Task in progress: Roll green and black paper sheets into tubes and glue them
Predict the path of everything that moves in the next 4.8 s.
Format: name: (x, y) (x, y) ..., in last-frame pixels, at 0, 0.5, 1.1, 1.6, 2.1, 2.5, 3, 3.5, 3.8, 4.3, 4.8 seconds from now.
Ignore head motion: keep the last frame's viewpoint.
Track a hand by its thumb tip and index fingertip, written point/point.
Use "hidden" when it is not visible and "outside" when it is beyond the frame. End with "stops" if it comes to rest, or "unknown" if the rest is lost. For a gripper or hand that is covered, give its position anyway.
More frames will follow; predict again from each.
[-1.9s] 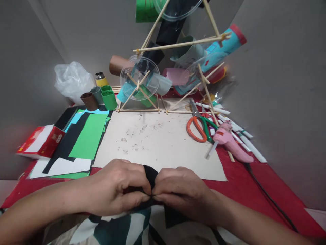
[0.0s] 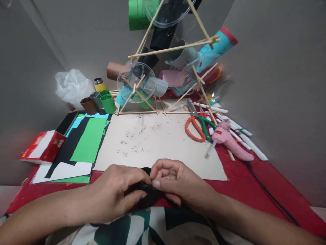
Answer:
black paper tube: (148, 191) (148, 194) (141, 194) (142, 200) (143, 200) (143, 201) (138, 206) (140, 208) (143, 201) (141, 210) (147, 183)
left hand: (142, 191)/(151, 189) (143, 195)/(149, 189) (140, 188)/(141, 185) (140, 193)/(142, 195) (140, 194)/(140, 205) (140, 191)/(141, 192) (141, 195)/(147, 194) (145, 200)/(145, 204) (144, 197)/(148, 195) (145, 207)/(149, 210) (149, 187)/(156, 191)
right hand: (151, 184)/(152, 181) (149, 186)/(153, 183) (153, 191)/(149, 183) (150, 195)/(147, 194) (149, 195)/(153, 205) (153, 184)/(158, 190) (150, 193)/(151, 198) (150, 200)/(151, 205) (153, 195)/(151, 199) (154, 202)/(151, 204) (157, 186)/(151, 174)

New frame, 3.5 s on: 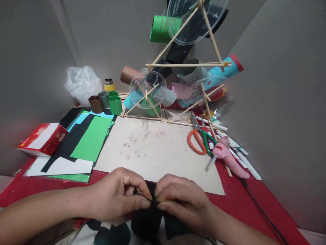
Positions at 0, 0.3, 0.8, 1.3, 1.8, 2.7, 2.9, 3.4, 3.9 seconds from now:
black paper tube: (147, 212) (150, 206) (150, 215) (156, 187) (152, 193) (151, 163) (154, 166) (166, 193) (159, 177)
left hand: (153, 205)/(151, 209) (153, 202)/(155, 201) (156, 212)/(158, 216) (159, 192)/(164, 197) (152, 191)/(153, 188) (149, 188)/(156, 182) (158, 193)/(163, 185) (168, 185)/(173, 173) (160, 158)/(157, 164)
right hand: (159, 206)/(158, 211) (162, 201)/(159, 205) (164, 208)/(160, 210) (165, 192)/(162, 180) (163, 188)/(162, 189) (178, 162)/(173, 164) (165, 171)/(176, 184) (174, 181)/(186, 197) (195, 166)/(185, 166)

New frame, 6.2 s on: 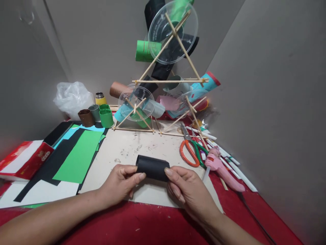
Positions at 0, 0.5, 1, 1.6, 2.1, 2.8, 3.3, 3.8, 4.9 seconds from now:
black paper tube: (153, 168) (150, 173) (144, 174) (141, 182) (139, 181) (134, 182) (135, 174) (133, 170) (136, 169)
left hand: (146, 176)/(145, 185) (143, 169)/(148, 181) (142, 180)/(148, 182) (141, 198)/(146, 191) (134, 188)/(131, 197) (134, 191)/(140, 187) (128, 182)/(135, 179) (128, 176)/(134, 175) (125, 168)/(129, 166)
right hand: (166, 167)/(174, 188) (157, 179)/(172, 199) (163, 179)/(165, 206) (152, 182)/(161, 198) (153, 181)/(160, 198) (143, 185)/(153, 201) (142, 179)/(155, 192) (141, 184)/(149, 193) (142, 179)/(152, 194)

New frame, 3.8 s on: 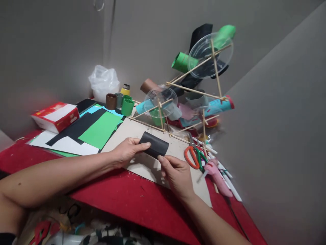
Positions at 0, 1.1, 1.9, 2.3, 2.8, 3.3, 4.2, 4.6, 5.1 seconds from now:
black paper tube: (154, 145) (157, 145) (156, 144) (155, 150) (156, 150) (154, 145) (149, 141) (149, 139) (141, 139)
left hand: (153, 145)/(153, 149) (151, 139)/(150, 142) (152, 140)/(147, 147) (154, 143)/(156, 148) (155, 147)/(159, 149) (153, 146)/(155, 151) (158, 148)/(166, 131) (161, 144)/(164, 122) (148, 148)/(141, 118)
right hand: (158, 156)/(160, 168) (161, 153)/(163, 168) (162, 153)/(160, 164) (163, 152)/(160, 160) (164, 150)/(164, 164) (169, 145)/(164, 155) (175, 143)/(162, 149) (173, 144)/(160, 152) (172, 145)/(160, 152)

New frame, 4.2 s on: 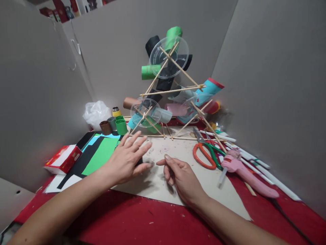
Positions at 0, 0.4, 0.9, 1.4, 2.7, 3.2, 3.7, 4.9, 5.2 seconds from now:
black paper tube: (139, 162) (137, 160) (135, 160) (133, 165) (149, 165) (150, 170) (152, 160) (148, 158) (154, 155)
left hand: (150, 166)/(152, 146) (149, 162)/(147, 138) (144, 167)/(130, 139) (145, 171)/(130, 142) (144, 175)/(142, 156) (145, 176)/(144, 164) (144, 177)/(135, 149) (137, 153)/(134, 142) (160, 154)/(158, 134)
right hand: (165, 155)/(157, 165) (162, 158)/(155, 169) (160, 160)/(154, 169) (159, 162)/(153, 171) (164, 159)/(159, 163) (156, 166)/(160, 176) (162, 159)/(163, 170) (165, 165)/(157, 173) (175, 156)/(165, 164)

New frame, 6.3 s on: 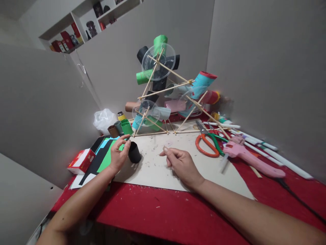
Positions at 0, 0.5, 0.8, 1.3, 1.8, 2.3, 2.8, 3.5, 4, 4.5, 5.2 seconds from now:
black paper tube: (134, 152) (137, 152) (135, 153) (132, 152) (132, 152) (133, 153) (112, 135) (107, 136) stops
left hand: (129, 140)/(130, 145) (147, 153)/(146, 142) (141, 146)/(141, 133) unknown
right hand: (164, 148)/(161, 158) (162, 149)/(159, 160) (162, 150)/(159, 161) (161, 152)/(159, 162) (158, 155)/(158, 165) (156, 157)/(158, 168) (155, 158)/(157, 169) (155, 160)/(157, 170) (154, 162)/(157, 173) unknown

